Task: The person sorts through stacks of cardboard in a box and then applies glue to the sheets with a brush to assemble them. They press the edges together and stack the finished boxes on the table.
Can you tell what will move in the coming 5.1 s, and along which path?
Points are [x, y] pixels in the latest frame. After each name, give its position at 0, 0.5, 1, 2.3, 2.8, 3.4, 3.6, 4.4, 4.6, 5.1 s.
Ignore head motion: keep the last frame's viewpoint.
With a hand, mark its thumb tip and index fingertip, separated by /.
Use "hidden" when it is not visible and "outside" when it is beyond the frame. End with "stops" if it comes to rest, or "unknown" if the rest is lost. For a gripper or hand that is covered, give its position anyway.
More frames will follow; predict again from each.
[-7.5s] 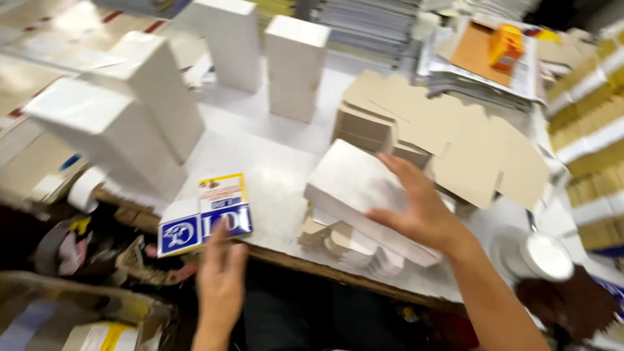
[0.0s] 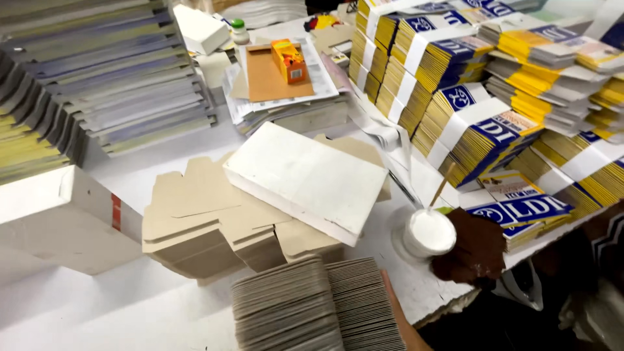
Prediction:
stack of folded yellow and white cartons: hidden [323, 311] [248, 341] [68, 301] [75, 296] [66, 285] [73, 288] [63, 299] [58, 304] [57, 318]
white block with red label: [68, 222] [68, 222] [68, 222] [68, 222] [68, 222] [68, 222] [12, 212] outside stops

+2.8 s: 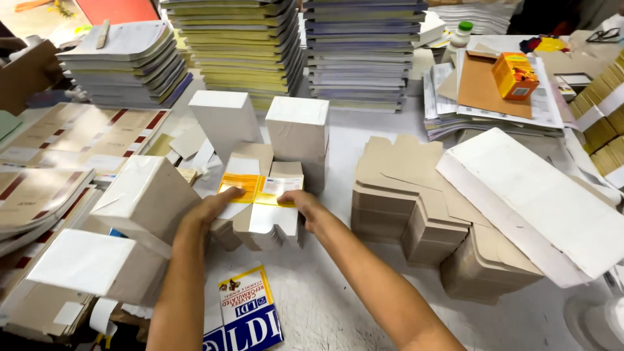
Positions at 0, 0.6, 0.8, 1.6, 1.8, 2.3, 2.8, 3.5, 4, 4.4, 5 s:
long white wrapped block: [536, 203] [536, 203] [536, 203] [536, 203] [536, 203] [536, 203] [536, 203] [536, 203] [523, 208] [346, 160] [258, 183]
stack of folded yellow and white cartons: [258, 197] [264, 187] [266, 191] [260, 195] [257, 197] [252, 212] stops
plain white wrapped block: [226, 122] [226, 122] [226, 122] [226, 122] [223, 119] [240, 118] stops
white block with red label: [298, 137] [298, 137] [286, 123] [289, 116] [289, 116] [289, 116] [294, 129] [299, 129] stops
left hand: [243, 191]/[240, 202] [272, 179]/[257, 159] [271, 183]/[258, 163] [265, 184]/[250, 164] [262, 183]/[248, 161] [263, 183]/[248, 162] [263, 185]/[249, 163] [266, 194]/[254, 172] [264, 188]/[250, 166] [256, 193]/[252, 170] [215, 177]/[196, 161]
right hand: [281, 195]/[277, 194] [281, 184]/[319, 151] [283, 127]/[290, 71] [248, 131]/[253, 76] [225, 131]/[217, 74] [257, 126]/[249, 105] [288, 135]/[277, 74] [319, 126]/[322, 54] [485, 207]/[523, 127] [333, 169]/[371, 81] [228, 186]/[262, 131]

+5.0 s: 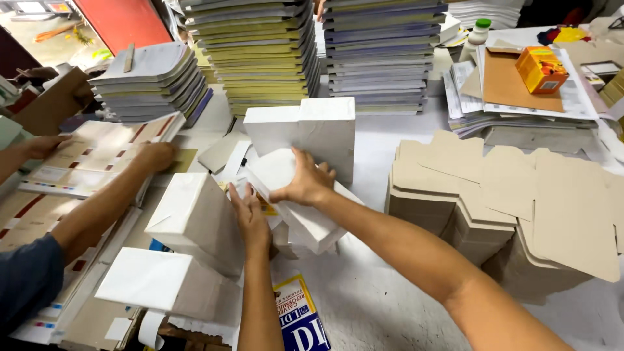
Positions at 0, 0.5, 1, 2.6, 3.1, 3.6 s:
long white wrapped block: [300, 199] [304, 199] [303, 204] [309, 210] stops
white block with taped end: [195, 220] [195, 220] [213, 223] [251, 215] stops
left hand: [256, 197]/[236, 184] [232, 172]/[194, 142] [217, 204]/[177, 194] unknown
right hand: [271, 205]/[295, 149] [270, 216]/[290, 156] [267, 219]/[288, 159] outside/[550, 320] outside/[543, 336] outside/[534, 332]

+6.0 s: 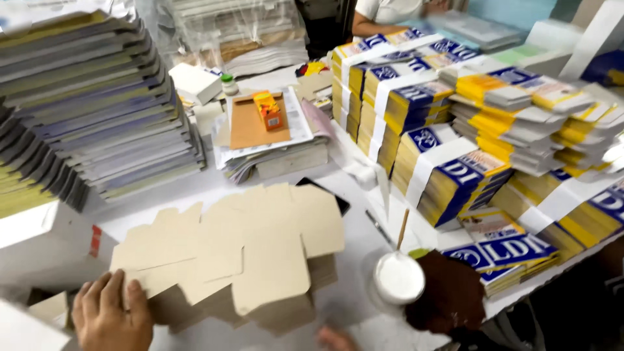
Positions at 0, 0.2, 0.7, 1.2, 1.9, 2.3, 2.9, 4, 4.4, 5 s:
stack of brown die-cut cardboard sheets: [232, 252] [225, 247] [216, 259] [215, 263] [211, 265] [215, 261] [214, 261] [213, 265] [215, 267] [218, 262]
left hand: [135, 280]/[123, 274] [106, 285]/[102, 277] [83, 283]/[110, 260] [66, 291]/[97, 261] [64, 297]/[99, 272] [78, 287]/[105, 265] [72, 290]/[101, 266] [110, 302]/[101, 280] [114, 306]/[99, 286] [125, 312]/[111, 296]
right hand: [340, 330]/[347, 309] [340, 284]/[358, 255] [315, 231]/[326, 199] [323, 226]/[331, 201] [317, 219]/[326, 196] [321, 218]/[327, 193] [326, 243]/[334, 213] [316, 256]/[334, 221] [316, 257]/[335, 223] [328, 256]/[343, 227]

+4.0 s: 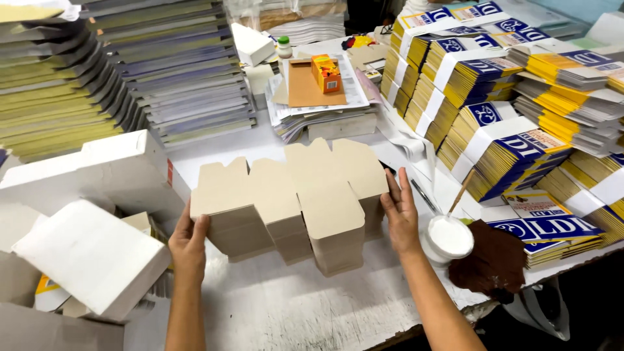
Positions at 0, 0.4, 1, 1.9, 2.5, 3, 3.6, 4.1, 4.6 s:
left hand: [204, 216]/[191, 199] [207, 219]/[191, 204] [213, 227]/[197, 215] [222, 240]/[211, 233] [218, 240]/[210, 232] [231, 241]/[214, 230] [233, 240]/[222, 231] [229, 243]/[218, 233] [228, 242]/[219, 233]
right hand: [384, 196]/[399, 169] [383, 198]/[400, 171] [392, 199]/[404, 177] [378, 219]/[392, 196] [379, 215]/[395, 193] [375, 215]/[390, 194] [374, 220]/[392, 197] stops

